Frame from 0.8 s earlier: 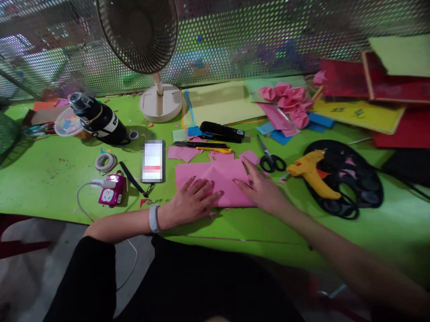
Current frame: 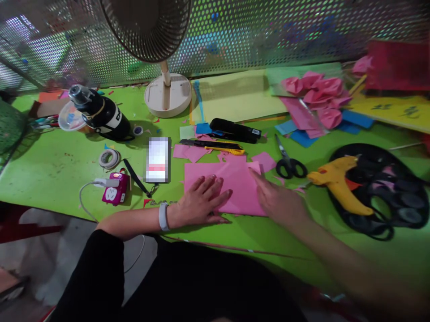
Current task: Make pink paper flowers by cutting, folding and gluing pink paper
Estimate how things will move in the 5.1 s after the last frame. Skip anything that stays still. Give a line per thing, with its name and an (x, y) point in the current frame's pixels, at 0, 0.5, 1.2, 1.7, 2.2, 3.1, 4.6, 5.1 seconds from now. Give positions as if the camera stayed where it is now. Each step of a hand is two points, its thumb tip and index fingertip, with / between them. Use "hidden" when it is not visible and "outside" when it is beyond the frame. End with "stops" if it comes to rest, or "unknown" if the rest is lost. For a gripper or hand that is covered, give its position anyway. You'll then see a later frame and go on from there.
pink paper sheet: (225, 188) (225, 188) (225, 188) (225, 188) (225, 188) (225, 183) (223, 172) (223, 173)
right hand: (258, 187)/(249, 169) (258, 186)/(249, 170) (258, 186)/(249, 170) (259, 186)/(248, 170) (255, 183)/(251, 168) (218, 236)/(217, 195) (236, 226)/(239, 190) (266, 201)/(266, 174)

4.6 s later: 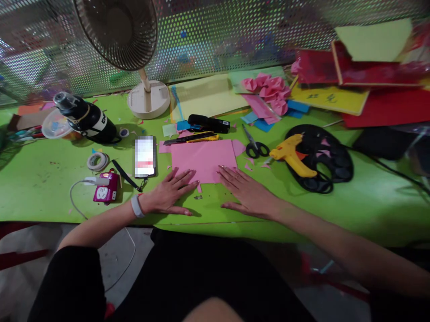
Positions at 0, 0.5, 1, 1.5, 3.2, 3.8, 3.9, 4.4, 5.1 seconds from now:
pink paper sheet: (204, 161) (204, 162) (207, 161) (221, 133) (202, 144) stops
left hand: (191, 216)/(202, 182) (180, 221)/(185, 182) (182, 221)/(188, 185) (194, 181)/(190, 148) (218, 167)/(206, 175) (196, 172)/(184, 176) (190, 173)/(178, 177) (175, 175)/(161, 179) (211, 178)/(214, 150)
right hand: (221, 206)/(217, 173) (240, 179)/(239, 158) (235, 170)/(230, 167) (251, 141)/(255, 138) (226, 168)/(236, 167) (232, 169)/(242, 161) (233, 169)/(243, 161) (234, 168)/(244, 161) (328, 152)/(329, 150)

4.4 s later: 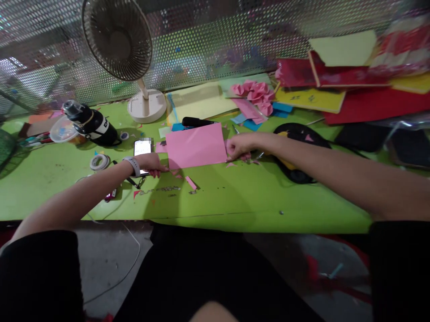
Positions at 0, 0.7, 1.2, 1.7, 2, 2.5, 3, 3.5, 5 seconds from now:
pink paper sheet: (196, 147) (196, 144) (195, 144) (196, 149) (187, 158) (187, 158) (185, 148) hidden (187, 147)
yellow and black utility knife: (188, 138) (188, 138) (188, 138) (188, 138) (188, 138) (183, 135) (229, 113) (244, 163) (241, 165)
left hand: (172, 173)/(158, 176) (204, 174)/(206, 148) (206, 183)/(209, 156) (207, 191)/(210, 161) (210, 200)/(216, 169) (210, 202)/(216, 171) (205, 192)/(211, 162) unknown
right hand: (226, 166)/(235, 158) (308, 146)/(310, 145) (258, 132)/(257, 132) (215, 136)/(216, 123) (209, 141)/(205, 144) (192, 139)/(187, 139) (236, 128)/(237, 113) (248, 171)/(244, 157) (242, 170)/(233, 161)

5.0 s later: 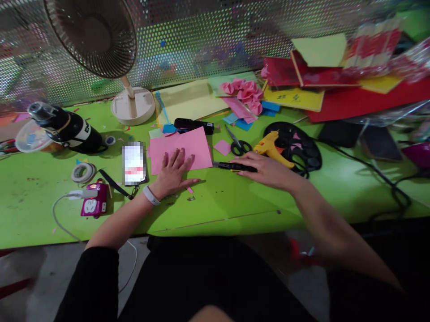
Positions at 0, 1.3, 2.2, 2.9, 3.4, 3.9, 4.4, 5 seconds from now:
pink paper sheet: (181, 151) (183, 153) (183, 154) (185, 154) (184, 156) (187, 153) (193, 153) (194, 153)
yellow and black utility knife: (237, 167) (227, 170) (216, 174) (219, 172) (213, 173) (211, 170) (219, 171) (212, 174)
left hand: (197, 184)/(195, 155) (197, 185)/(196, 156) (198, 185)/(196, 156) (191, 191)/(188, 161) (192, 193)/(187, 162) (197, 190)/(189, 161) (180, 166)/(184, 155) (173, 164)/(178, 157)
right hand: (238, 172)/(228, 163) (234, 174)/(225, 167) (222, 177)/(215, 171) (225, 175)/(216, 168) (219, 177)/(212, 171) (222, 174)/(213, 167) (227, 175)/(220, 169) (220, 176)/(213, 170)

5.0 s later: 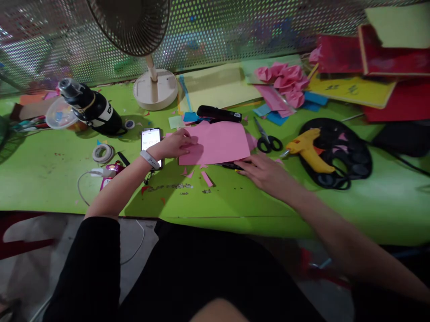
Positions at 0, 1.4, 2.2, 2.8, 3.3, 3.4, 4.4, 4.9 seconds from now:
pink paper sheet: (215, 143) (215, 144) (215, 142) (212, 142) (212, 143) (212, 143) (212, 149) (205, 121)
yellow and black utility knife: (233, 166) (215, 165) (203, 165) (199, 166) (219, 112) (234, 93) (247, 92) (247, 92)
left hand: (191, 152)/(196, 145) (190, 151)/(197, 146) (192, 151)/(197, 147) (193, 150)/(198, 145) (186, 153)/(197, 148) (188, 156)/(196, 148) (197, 172)/(195, 150) (186, 140)/(167, 105)
right hand: (241, 170)/(233, 163) (221, 169)/(212, 163) (214, 168)/(204, 164) (213, 167)/(200, 164) (229, 123)/(220, 117) (236, 103)/(231, 99) (229, 130)/(237, 128) (232, 96)/(239, 100)

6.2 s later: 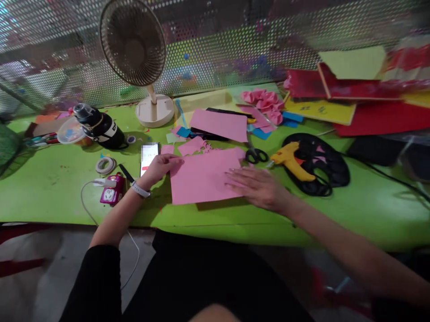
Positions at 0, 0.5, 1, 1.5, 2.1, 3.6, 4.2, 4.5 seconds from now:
pink paper sheet: (206, 176) (213, 173) (211, 172) (212, 172) (216, 174) stops
left hand: (183, 160)/(183, 159) (197, 208)/(206, 183) unknown
right hand: (241, 188)/(224, 186) (241, 187)/(229, 183) (236, 177)/(233, 178) (236, 174)/(234, 176) (238, 173)/(236, 176) (227, 194)/(220, 174) stops

